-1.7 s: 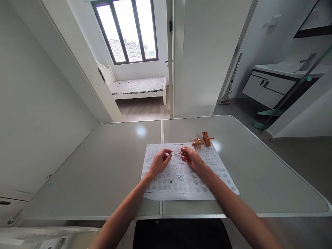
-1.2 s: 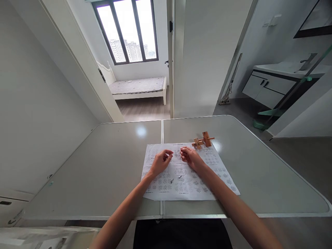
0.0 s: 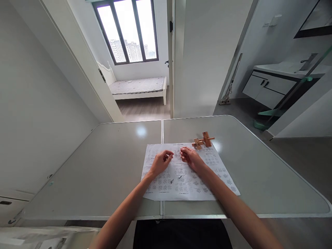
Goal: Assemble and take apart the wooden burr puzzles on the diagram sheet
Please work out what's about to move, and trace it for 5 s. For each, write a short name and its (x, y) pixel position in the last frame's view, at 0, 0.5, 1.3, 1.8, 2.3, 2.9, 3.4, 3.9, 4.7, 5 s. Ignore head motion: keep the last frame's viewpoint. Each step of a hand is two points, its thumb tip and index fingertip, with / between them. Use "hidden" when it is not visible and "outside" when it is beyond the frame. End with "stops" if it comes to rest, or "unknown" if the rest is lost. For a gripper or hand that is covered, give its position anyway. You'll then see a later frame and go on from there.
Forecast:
flat-slat wooden burr puzzle (core slat): (207, 139) (207, 139) (207, 139) (207, 139) (207, 139) (207, 139) (207, 139) (206, 138) (205, 138) (206, 132)
right hand: (180, 148)/(182, 151) (180, 149)/(182, 151) (180, 148)/(182, 151) (180, 149)/(182, 151) (180, 148)/(182, 151) (194, 139)/(195, 144) (210, 137)/(211, 135) (209, 138)/(208, 137) (205, 136)/(204, 138) (208, 134)/(204, 136)

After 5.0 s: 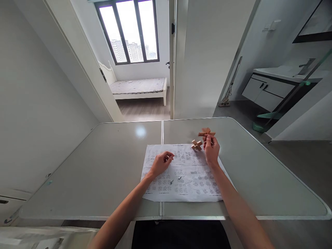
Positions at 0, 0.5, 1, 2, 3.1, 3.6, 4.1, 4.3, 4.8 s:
flat-slat wooden burr puzzle (core slat): (206, 133) (179, 146) (171, 154) (171, 154) (176, 152) stops
left hand: (172, 157)/(174, 158) (177, 161)/(173, 149) (177, 164)/(172, 149) unknown
right hand: (208, 135)/(204, 138) (187, 148)/(185, 151) (177, 158)/(172, 154) (178, 152)/(176, 156) (180, 149)/(177, 151) (176, 158)/(174, 144) (174, 163)/(173, 144) (175, 163)/(174, 144) (176, 157)/(173, 158)

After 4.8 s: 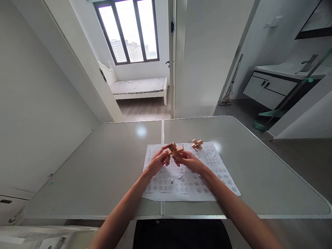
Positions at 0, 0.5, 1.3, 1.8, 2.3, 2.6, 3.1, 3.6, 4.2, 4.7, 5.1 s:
flat-slat wooden burr puzzle (core slat): (175, 150) (172, 149) (171, 149) (171, 150) (170, 151) (171, 152) (170, 152) (170, 153) (172, 157) (172, 151) (174, 153)
flat notched wooden slat with a hole: hidden hidden hidden hidden hidden (171, 152) (170, 152) (171, 152) (170, 181) stops
flat notched wooden slat: hidden hidden hidden hidden hidden hidden hidden (161, 154) (163, 151) (165, 148) (167, 149)
left hand: (167, 150)/(171, 149) (172, 154)/(173, 146) (171, 152)/(172, 145) (172, 155)/(172, 143) (174, 159)/(177, 151) (173, 160)/(174, 146) (171, 163)/(171, 143) (170, 163)/(172, 144) (171, 152)/(169, 146) (166, 148)/(169, 149) (169, 150)/(170, 151)
right hand: (176, 157)/(173, 157) (177, 153)/(171, 154) (176, 153)/(170, 151) (175, 155)/(175, 161) (174, 157)/(175, 165) (173, 159)/(176, 168) (172, 159)/(174, 166) (169, 162)/(172, 168) (170, 159)/(171, 167) (172, 154)/(171, 157) (172, 155)/(172, 155)

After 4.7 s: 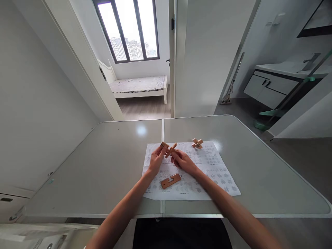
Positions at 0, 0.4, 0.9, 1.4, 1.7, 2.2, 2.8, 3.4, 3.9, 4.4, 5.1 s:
flat-slat wooden burr puzzle (core slat): (172, 150) (174, 152) (173, 154) (176, 157) (176, 157) (176, 158) (175, 161) (173, 157) (166, 152) (162, 152) (169, 155)
flat notched wooden slat with a hole: (171, 181) (171, 181) (171, 181) (171, 181) (171, 181) (171, 181) (171, 181) (168, 182) (169, 181) (170, 168) (174, 155)
flat notched wooden slat: (164, 147) (167, 148) (165, 147) (163, 152) (165, 155) (166, 158) (169, 161) (168, 162) hidden hidden hidden
left hand: (166, 147)/(169, 148) (169, 149)/(170, 151) (164, 146)/(166, 149) (163, 145)/(163, 148) (168, 149)/(166, 150) (167, 152)/(165, 154) (168, 154)/(167, 153) (175, 166)/(177, 156) (171, 156)/(173, 151) (162, 151)/(162, 148) (172, 158)/(171, 150)
right hand: (172, 153)/(171, 156) (172, 154)/(172, 154) (172, 154)/(175, 156) (173, 153)/(174, 156) (173, 153)/(174, 150) (175, 153)/(175, 150) (174, 155)/(174, 156) (168, 178)/(174, 174) (167, 189)/(169, 177) (170, 172)/(172, 168) (175, 155)/(176, 154)

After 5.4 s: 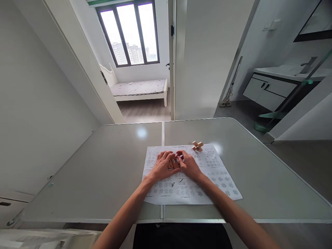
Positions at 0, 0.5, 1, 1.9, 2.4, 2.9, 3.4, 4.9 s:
flat-slat wooden burr puzzle (core slat): (171, 163) (159, 154) (154, 155) stops
flat notched wooden slat with a hole: (175, 160) (162, 151) (157, 151) stops
small square-bar wooden burr puzzle: (198, 146) (198, 146) (198, 146) (198, 146) (198, 146) (198, 146) (198, 146) (176, 152)
left hand: (179, 171)/(177, 156) (169, 157)/(164, 149) (173, 160)/(176, 155) (176, 166)/(182, 165) (176, 166)/(181, 165) (176, 166)/(181, 164) (176, 165)/(182, 160) (175, 157)/(170, 147)
right hand: (179, 157)/(176, 155) (177, 158)/(176, 155) (177, 160)/(175, 158) (178, 163)/(175, 162) (179, 163)/(175, 161) (179, 163)/(175, 162) (179, 160)/(177, 153) (180, 154)/(182, 155)

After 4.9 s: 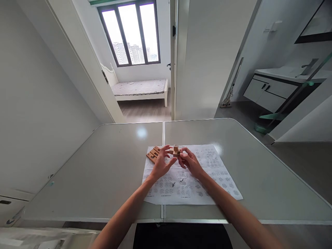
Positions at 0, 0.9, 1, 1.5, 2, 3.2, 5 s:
left hand: (175, 157)/(171, 147) (180, 165)/(176, 151) (178, 165)/(176, 152) (176, 163)/(178, 156) (177, 163)/(177, 153) (180, 163)/(174, 151) (172, 154)/(164, 145)
right hand: (181, 154)/(182, 155) (178, 157)/(173, 158) (178, 160)/(173, 161) (174, 164)/(177, 169) (174, 162)/(176, 167) (175, 159)/(174, 158) (179, 152)/(178, 159)

